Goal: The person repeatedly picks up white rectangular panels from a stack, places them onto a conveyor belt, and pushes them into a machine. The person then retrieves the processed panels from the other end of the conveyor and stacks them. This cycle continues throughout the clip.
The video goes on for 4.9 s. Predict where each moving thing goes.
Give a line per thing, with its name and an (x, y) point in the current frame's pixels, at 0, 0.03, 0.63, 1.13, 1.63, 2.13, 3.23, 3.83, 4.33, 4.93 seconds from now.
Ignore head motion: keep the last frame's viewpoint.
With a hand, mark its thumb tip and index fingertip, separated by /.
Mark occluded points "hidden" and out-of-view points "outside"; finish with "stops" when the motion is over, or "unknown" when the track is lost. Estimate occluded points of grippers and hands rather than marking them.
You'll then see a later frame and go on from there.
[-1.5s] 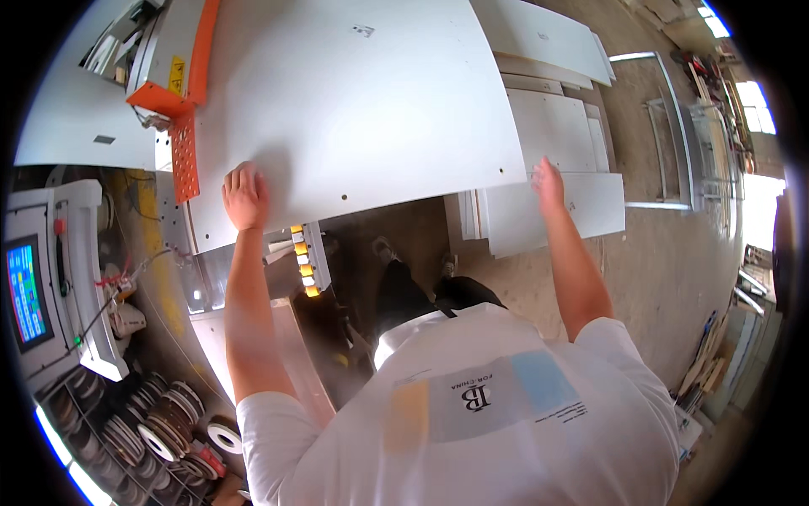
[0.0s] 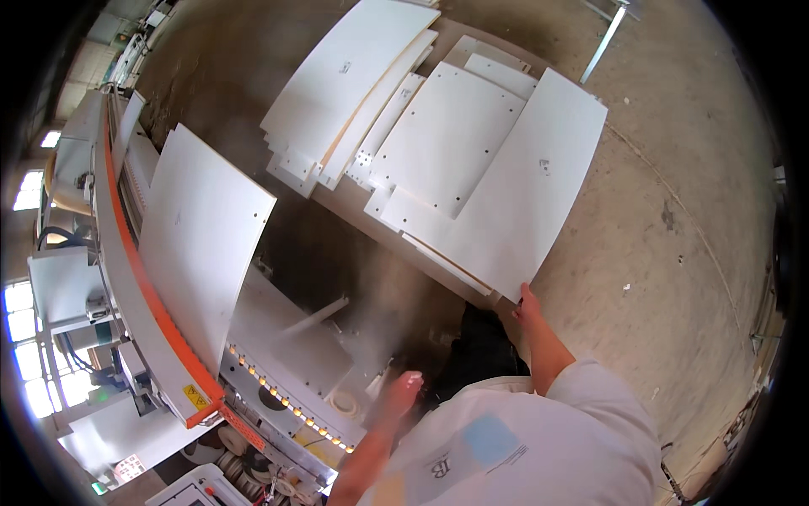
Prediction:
long white panel with label: (531, 183) (530, 182) (467, 246) (422, 308) (331, 417) (346, 453) (311, 439) (289, 418) (255, 419) (134, 315)
left hand: (420, 379)/(420, 375) (423, 371)/(423, 367) (397, 344)/(397, 345) (363, 401)/(375, 406) (398, 486)/(405, 478) (457, 501)/outside (422, 483)/(412, 492) (404, 479)/(391, 488) (376, 438)/(365, 439) (412, 375)/(409, 368)
right hand: (524, 282)/(517, 292) (524, 283)/(517, 293) (521, 269)/(515, 280) (519, 253)/(513, 261) (372, 341)/(379, 343) (337, 419)/(342, 412) (342, 392)/(343, 389) (493, 278)/(497, 280) (446, 276)/(451, 276) (474, 228)/(478, 217)

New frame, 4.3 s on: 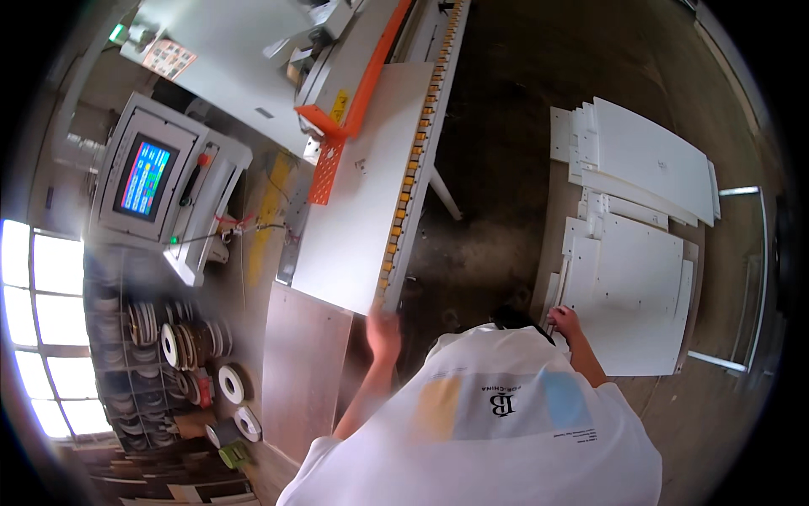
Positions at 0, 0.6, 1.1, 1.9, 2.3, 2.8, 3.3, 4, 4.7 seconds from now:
long white panel with label: (364, 187) (387, 8) stops
squarish white panel with drilled holes: (635, 291) (635, 291) (630, 271) (596, 276) (576, 268) (501, 243) (390, 247) (418, 231) (429, 235)
left hand: (394, 316)/(383, 304) (470, 320)/(470, 314) (473, 318)/(470, 317) (540, 299)/(534, 297) (545, 284)/(541, 288) (427, 288)/(432, 288) (337, 294)/(331, 287) (246, 199)/(234, 192) (187, 162)/(180, 162)
right hand: (551, 310)/(549, 313) (578, 314)/(584, 313) (590, 307)/(596, 307) (586, 346)/(582, 348) (600, 328)/(600, 332) (591, 272)/(579, 277) (495, 258)/(480, 263) (520, 280)/(516, 288) (550, 324)/(547, 330)

